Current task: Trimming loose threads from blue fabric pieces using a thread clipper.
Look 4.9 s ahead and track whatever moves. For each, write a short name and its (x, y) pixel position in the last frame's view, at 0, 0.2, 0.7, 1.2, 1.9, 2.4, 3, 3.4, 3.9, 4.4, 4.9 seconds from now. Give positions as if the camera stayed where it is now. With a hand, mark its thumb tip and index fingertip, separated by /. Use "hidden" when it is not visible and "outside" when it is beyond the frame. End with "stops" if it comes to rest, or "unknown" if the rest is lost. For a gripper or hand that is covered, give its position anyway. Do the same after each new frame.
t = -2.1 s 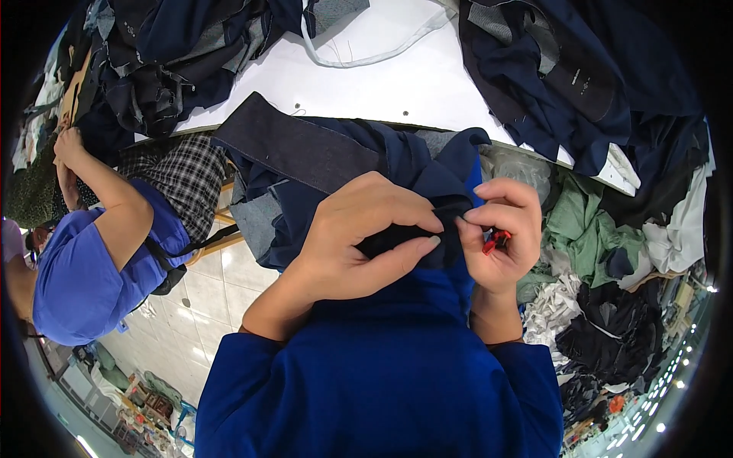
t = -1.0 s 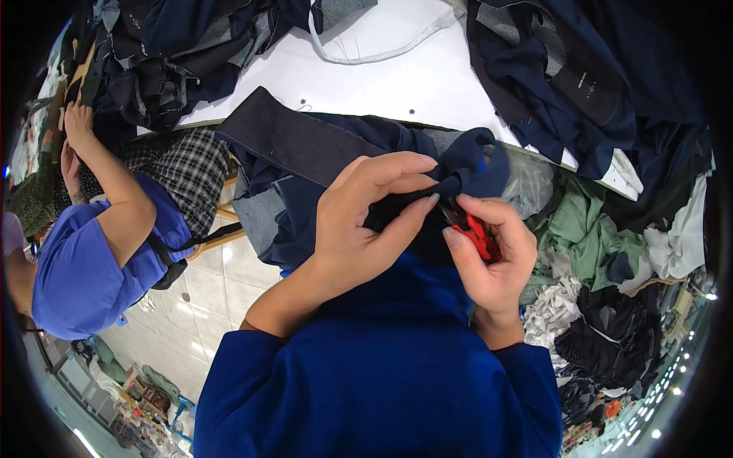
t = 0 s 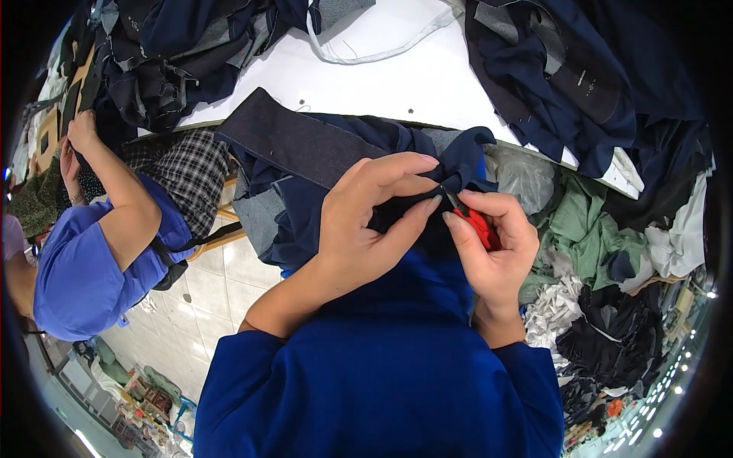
red thread clipper: (474, 223) (502, 220) (560, 212) (536, 198) (483, 161) (435, 185) (557, 188) (420, 180) (461, 170) (457, 166) (454, 169)
navy garment piece with dark and grey facings: (349, 177) (351, 178) (359, 176) (352, 173) (336, 160) (342, 164) (342, 129) (370, 142) (374, 140) (369, 153) (368, 151)
left hand: (426, 207)/(426, 163) (428, 210)/(428, 163) (431, 213)/(442, 172) (426, 208)/(435, 195) (325, 204)/(325, 181) (277, 146)/(283, 160) (287, 179)/(317, 152) (320, 147)/(317, 126) (329, 180)/(327, 170) (344, 226)/(345, 214) (359, 207)/(354, 200)
right hand: (450, 219)/(464, 197) (472, 225)/(508, 182) (531, 195)/(531, 187) (508, 181)/(514, 176) (479, 147)/(465, 153) (405, 187)/(422, 172) (548, 155)/(557, 171) (383, 180)/(396, 164) (432, 160)/(447, 173) (428, 159)/(444, 170) (432, 156)/(438, 166)

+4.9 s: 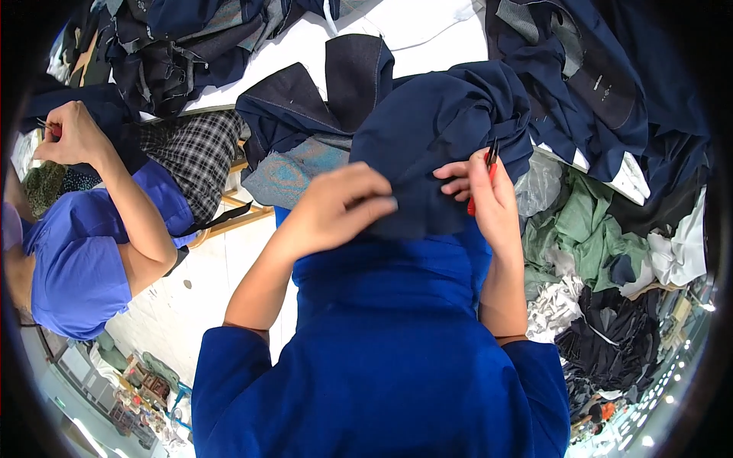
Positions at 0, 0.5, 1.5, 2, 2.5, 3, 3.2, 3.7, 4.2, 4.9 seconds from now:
red thread clipper: (487, 174) (526, 174) (416, 120) hidden hidden (652, 58) (667, 93) (654, 111) (638, 106) (484, 84)
navy garment piece with dark and grey facings: (401, 149) (420, 133) (368, 123) hidden hidden hidden hidden hidden (648, 39) (648, 39)
left hand: (389, 206)/(384, 198) (403, 132)/(406, 114) (273, 135)/(258, 115) (245, 124)/(237, 105) (302, 120)/(297, 100) (311, 127)/(307, 107) (316, 123)/(312, 103) (315, 127)/(312, 106) (327, 127)/(326, 107) outside
right hand: (467, 159)/(469, 169) (511, 147)/(524, 165) (407, 126)/(419, 121) unknown

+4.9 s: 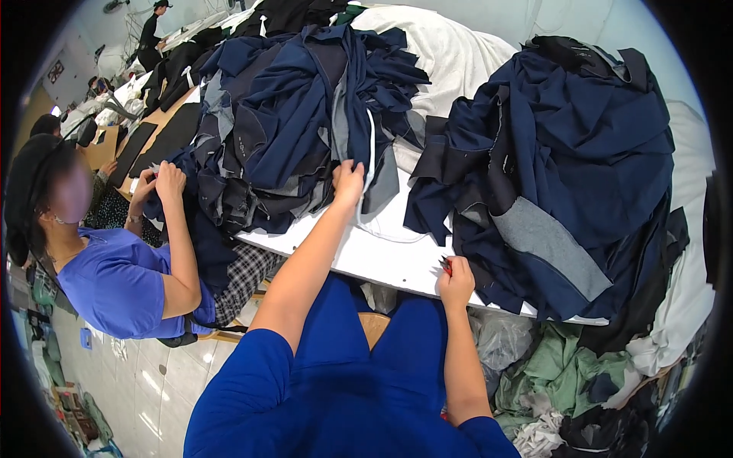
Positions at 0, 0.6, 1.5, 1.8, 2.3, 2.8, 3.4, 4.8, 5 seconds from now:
red thread clipper: (447, 268) (459, 280) (478, 299) (478, 293) (471, 299) (460, 297) (470, 300) hidden (474, 301)
navy garment piece with clear tape patch: (357, 103) (353, 246) (372, 284) (374, 286) (365, 293) (362, 293) (359, 287) stops
left hand: (360, 163)/(352, 161) (267, 345)/(295, 345) (416, 367)/(419, 344) (402, 369)/(399, 367) (306, 254)/(304, 243) (409, 400)/(428, 381) (335, 279)/(336, 271) (415, 333)/(413, 321) (404, 324)/(402, 322)
right hand: (450, 269)/(449, 262) (454, 273)/(452, 264) (469, 291)/(471, 283) (469, 283)/(473, 274) (461, 293)/(464, 283) (450, 290)/(454, 278) (460, 293)/(461, 286) (477, 300)/(450, 293) (464, 302)/(459, 295)

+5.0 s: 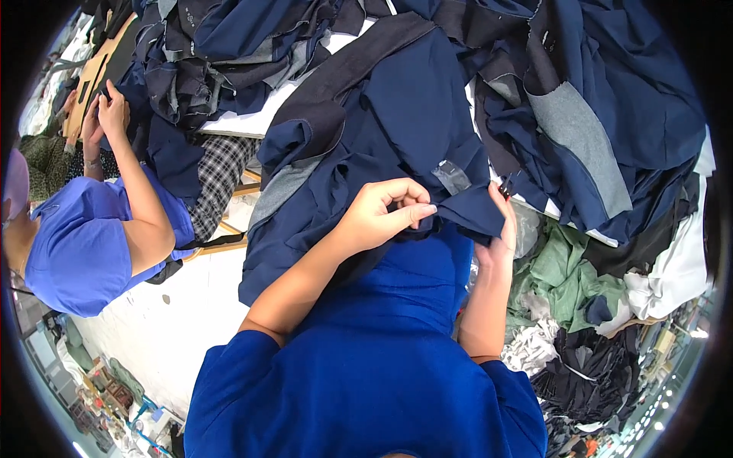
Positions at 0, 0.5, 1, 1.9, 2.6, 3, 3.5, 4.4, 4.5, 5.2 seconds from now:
red thread clipper: (506, 190) (458, 236) (471, 235) (444, 214) (449, 222) (453, 218) (452, 229) (481, 233) (489, 237) (468, 249)
navy garment piece with clear tape patch: (372, 160) (371, 160) (367, 162) (363, 162) (364, 161) (366, 162) (366, 163) (368, 170) (370, 170) (365, 178)
left hand: (427, 215)/(423, 213) (432, 214)/(435, 207) (421, 232)/(427, 220) (417, 216)/(423, 200) (412, 221)/(422, 205) (415, 219)/(422, 208) (417, 223)/(423, 211) (420, 232)/(435, 225) (415, 228)/(432, 221) (413, 215)/(437, 214)
right hand: (496, 190)/(487, 179) (428, 231)/(438, 226) (438, 222)/(438, 210) (436, 222)/(441, 208) (435, 224)/(441, 212) (444, 223)/(450, 211) (436, 228)/(444, 214) (448, 231)/(449, 227) (456, 233)/(461, 230) (448, 251)/(477, 221)

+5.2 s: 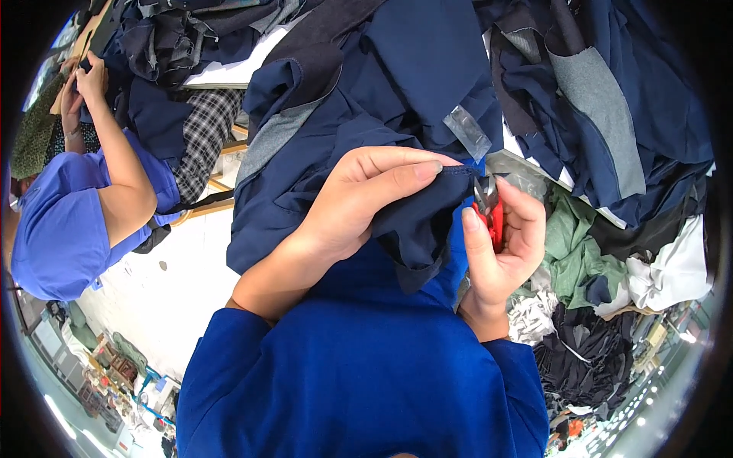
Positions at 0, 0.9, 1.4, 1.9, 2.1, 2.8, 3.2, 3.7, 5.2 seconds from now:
right hand: (465, 214)/(501, 182) (454, 210)/(486, 177) (455, 214)/(488, 178) (455, 212)/(489, 178) (457, 213)/(491, 178) (454, 214)/(488, 179) (454, 217)/(487, 182) (455, 214)/(489, 179) (451, 215)/(480, 183)

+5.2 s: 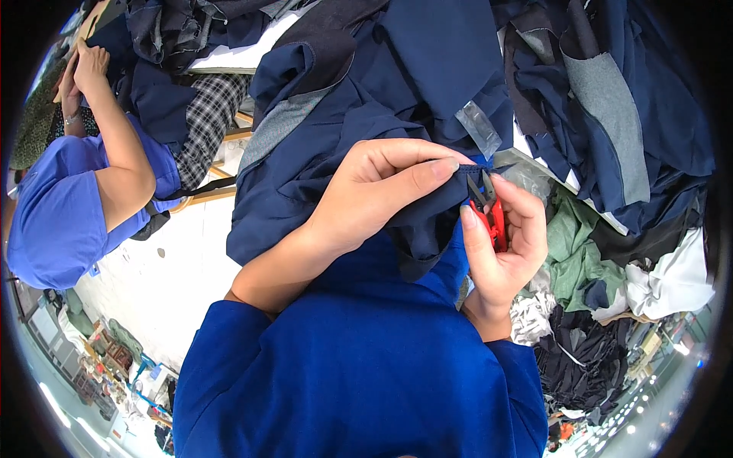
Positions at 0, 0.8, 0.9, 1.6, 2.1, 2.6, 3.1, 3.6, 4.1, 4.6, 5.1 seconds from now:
red thread clipper: (488, 213) (490, 212) (491, 212) (479, 195) (490, 212) (495, 209) (509, 204) (503, 196) (492, 218) stops
right hand: (463, 210)/(494, 179) (464, 208)/(494, 177) (465, 207)/(495, 176) (468, 195)/(482, 176) (471, 194)/(487, 169) (473, 198)/(496, 170) (471, 198)/(482, 191) (465, 189)/(472, 186) (465, 216)/(495, 177) (459, 212)/(487, 176) (463, 211)/(489, 175)

